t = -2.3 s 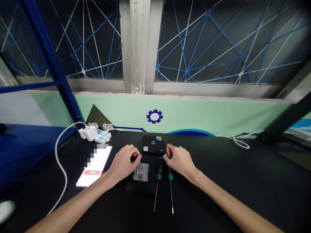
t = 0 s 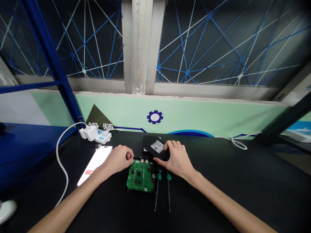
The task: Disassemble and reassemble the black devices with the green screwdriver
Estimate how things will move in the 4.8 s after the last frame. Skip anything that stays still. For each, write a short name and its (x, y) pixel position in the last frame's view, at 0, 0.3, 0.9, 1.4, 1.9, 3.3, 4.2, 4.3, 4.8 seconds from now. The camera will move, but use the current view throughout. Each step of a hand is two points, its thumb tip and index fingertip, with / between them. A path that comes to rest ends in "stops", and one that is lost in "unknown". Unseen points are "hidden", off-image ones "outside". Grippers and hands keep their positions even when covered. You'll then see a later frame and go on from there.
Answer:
green circuit board: (141, 176) (141, 176) (141, 176) (141, 176) (139, 173) (148, 162) (162, 150) (162, 151) (156, 160)
right hand: (155, 157)/(167, 152) (156, 155)/(165, 150) (159, 155)/(157, 159) (152, 170)/(151, 170) (152, 168)/(149, 167) (154, 162)/(153, 162) (162, 154)/(162, 155) (161, 154)/(162, 156) (157, 160)/(157, 162)

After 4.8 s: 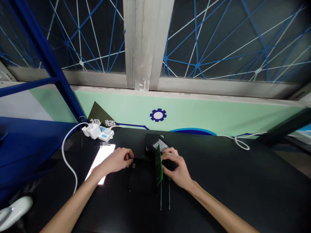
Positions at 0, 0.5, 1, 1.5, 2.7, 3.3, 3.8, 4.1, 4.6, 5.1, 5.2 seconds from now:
black device cover with white label: (160, 146) (160, 146) (160, 146) (160, 146) (158, 147) (153, 157) (143, 173) stops
green circuit board: (159, 165) (150, 172) (144, 174) (142, 174) (142, 176) (142, 176) hidden hidden hidden hidden hidden
left hand: (132, 160)/(133, 161) (130, 164)/(134, 161) (132, 163)/(134, 161) (131, 163)/(133, 160) (130, 157)/(131, 157) (129, 157)/(131, 158) (130, 163)/(133, 160) (129, 169)/(132, 162) (129, 171)/(131, 160) (130, 174)/(133, 158) (131, 174)/(134, 157)
right hand: (159, 163)/(160, 164) (156, 169)/(156, 169) (154, 171)/(153, 170) (152, 171)/(150, 170) (153, 155)/(161, 138) (155, 171)/(153, 149) (151, 193)/(142, 165) (150, 195)/(141, 168) (147, 194)/(142, 166) stops

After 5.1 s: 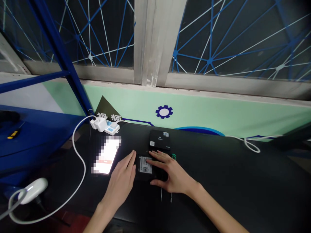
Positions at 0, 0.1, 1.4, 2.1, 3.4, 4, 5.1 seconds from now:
green and black screwdriver: (161, 192) (161, 192) (161, 192) (162, 172) (167, 163) (165, 150) (162, 150)
left hand: (135, 166)/(137, 152) (135, 166)/(138, 151) (137, 167)/(139, 151) (140, 170)/(138, 151) (139, 175)/(137, 153) (139, 171)/(137, 153) (141, 174)/(136, 152)
right hand: (151, 184)/(145, 160) (151, 185)/(145, 160) (169, 157)/(169, 151) (161, 171)/(162, 153) (167, 158)/(172, 144) (171, 146)/(178, 142) (169, 147)/(174, 144)

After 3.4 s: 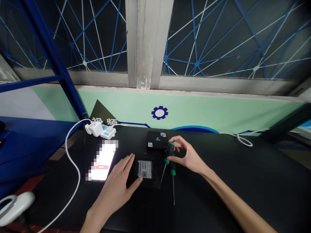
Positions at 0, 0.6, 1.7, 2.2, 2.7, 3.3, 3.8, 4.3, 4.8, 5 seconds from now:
green and black screwdriver: (167, 161) (164, 147) (162, 148) (163, 147) (164, 146) (161, 153) (158, 154) stops
left hand: (139, 178)/(136, 155) (139, 175)/(136, 155) (141, 178)/(135, 154) (141, 176)/(134, 154) (141, 177)/(135, 154) (141, 176)/(135, 154) (140, 174)/(141, 160) stops
right hand: (167, 158)/(170, 143) (169, 145)/(177, 141) (167, 146)/(173, 143) (168, 145)/(174, 141) (170, 144)/(175, 140) (167, 147)/(170, 145) (164, 148)/(168, 146) stops

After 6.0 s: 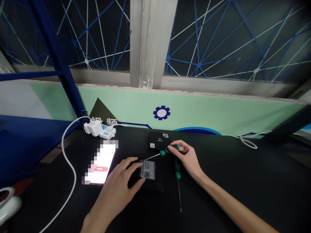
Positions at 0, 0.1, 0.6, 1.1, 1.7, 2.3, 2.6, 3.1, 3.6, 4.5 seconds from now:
green and black screwdriver: (162, 153) (163, 152) (161, 150) (161, 151) (161, 152) (160, 156) (162, 152) (174, 148) stops
left hand: (142, 177)/(143, 163) (142, 176)/(143, 164) (141, 173)/(136, 154) (141, 174)/(138, 154) (141, 174)/(140, 156) (143, 176)/(140, 157) (143, 177)/(140, 155) stops
right hand: (169, 146)/(172, 147) (169, 146)/(172, 146) (168, 146)/(171, 146) (167, 147)/(171, 146) (167, 147)/(171, 147) (167, 149)/(170, 148) (169, 147)/(172, 146) (178, 137)/(181, 140) stops

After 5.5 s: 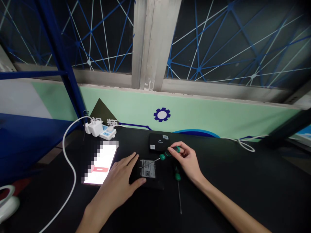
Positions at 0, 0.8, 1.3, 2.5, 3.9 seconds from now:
green and black screwdriver: (163, 157) (171, 158) (169, 158) (175, 153) (172, 149)
left hand: (144, 178)/(139, 155) (144, 172)/(139, 154) (144, 172)/(139, 154) (149, 172)/(137, 151) (140, 169)/(142, 155)
right hand: (168, 148)/(173, 149) (174, 143)/(175, 147) (172, 145)/(175, 148) (181, 141)/(182, 143) (180, 140)/(178, 134)

